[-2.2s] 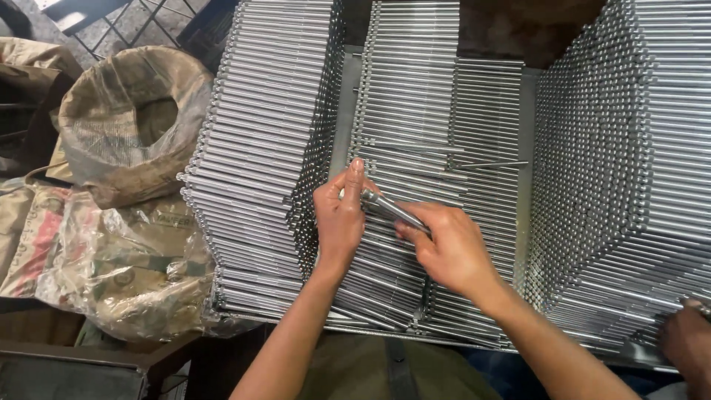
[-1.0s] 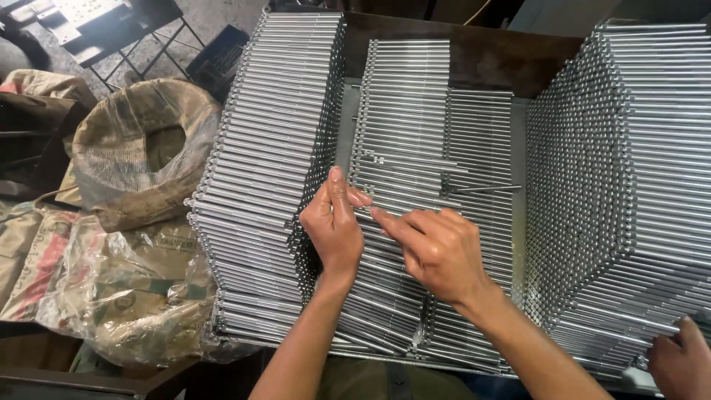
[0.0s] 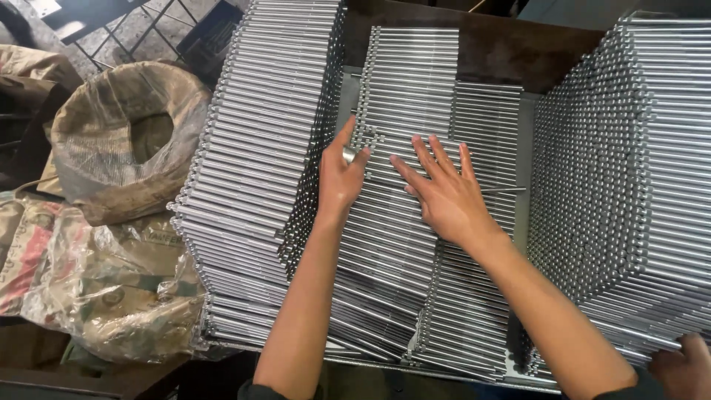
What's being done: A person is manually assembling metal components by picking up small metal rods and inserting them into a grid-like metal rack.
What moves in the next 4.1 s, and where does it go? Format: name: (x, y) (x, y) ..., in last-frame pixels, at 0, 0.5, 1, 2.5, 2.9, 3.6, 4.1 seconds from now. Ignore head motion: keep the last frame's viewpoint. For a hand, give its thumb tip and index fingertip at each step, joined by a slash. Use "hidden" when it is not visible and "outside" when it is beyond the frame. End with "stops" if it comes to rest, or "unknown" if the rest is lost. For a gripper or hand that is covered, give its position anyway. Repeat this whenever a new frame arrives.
small steel ring gauge: (349, 156) (355, 98) (361, 102) (358, 155) (344, 160) (334, 171) (332, 200)
bunch of steel rods: (488, 96) (488, 96) (488, 96) (488, 96) (488, 96) (476, 103) (461, 137)
single steel rod: (497, 190) (497, 190) (497, 190) (472, 116) (470, 113) (458, 136) hidden
left hand: (369, 148)/(355, 115) (377, 98)/(358, 64) (382, 100)/(364, 66) (389, 138)/(379, 132) (372, 145)/(369, 137) (358, 154)/(361, 149) (362, 181)/(368, 175)
right hand: (405, 189)/(389, 162) (405, 135)/(397, 106) (422, 106)/(459, 75) (484, 108)/(520, 80) (480, 103)/(533, 71) (465, 136)/(491, 80) (452, 152)/(476, 128)

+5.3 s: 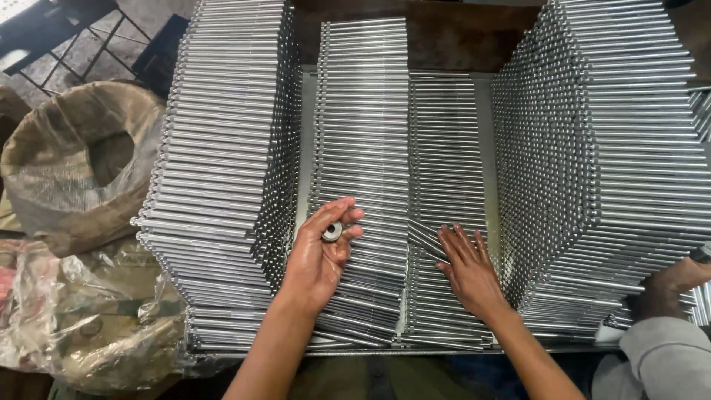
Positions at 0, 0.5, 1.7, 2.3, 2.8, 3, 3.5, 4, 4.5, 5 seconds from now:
small steel ring gauge: (332, 231) (335, 231) (335, 215) (321, 214) (332, 200) hidden hidden hidden hidden hidden
bunch of steel rods: (433, 242) (427, 238) (470, 238) (481, 215) (398, 241) (387, 220) (380, 190) (361, 216) (359, 196) (351, 205)
left hand: (340, 206)/(350, 201) (343, 205)/(353, 200) (336, 202)/(332, 197) (318, 185)/(338, 210) (331, 158)/(347, 195) (327, 157)/(347, 196) (304, 140)/(331, 150) (326, 152)/(339, 188) (311, 153)/(332, 181) (298, 148)/(323, 183)
right hand: (436, 265)/(436, 233) (410, 258)/(424, 210) (452, 229)/(468, 216) (462, 220)/(484, 204) (381, 264)/(397, 286) (383, 243)/(386, 247) (419, 206)/(391, 168) (378, 234)/(363, 219) (402, 206)/(370, 178) (362, 224)/(355, 206)

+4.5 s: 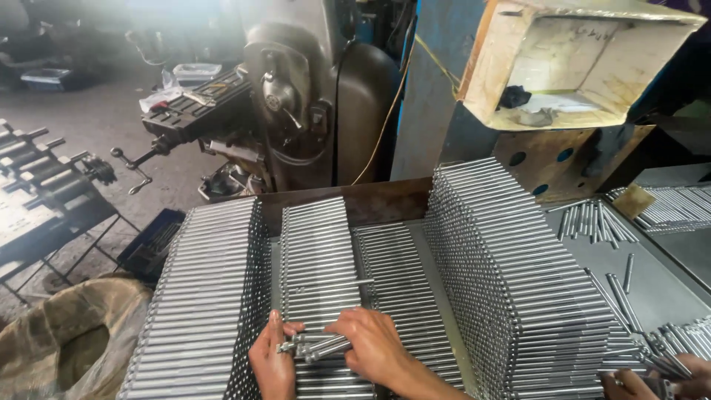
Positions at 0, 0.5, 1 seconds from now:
left hand: (272, 315)/(293, 336) (263, 313)/(287, 340) (258, 311)/(283, 323)
right hand: (358, 348)/(327, 327) (321, 373)/(316, 357) (363, 345)/(322, 324)

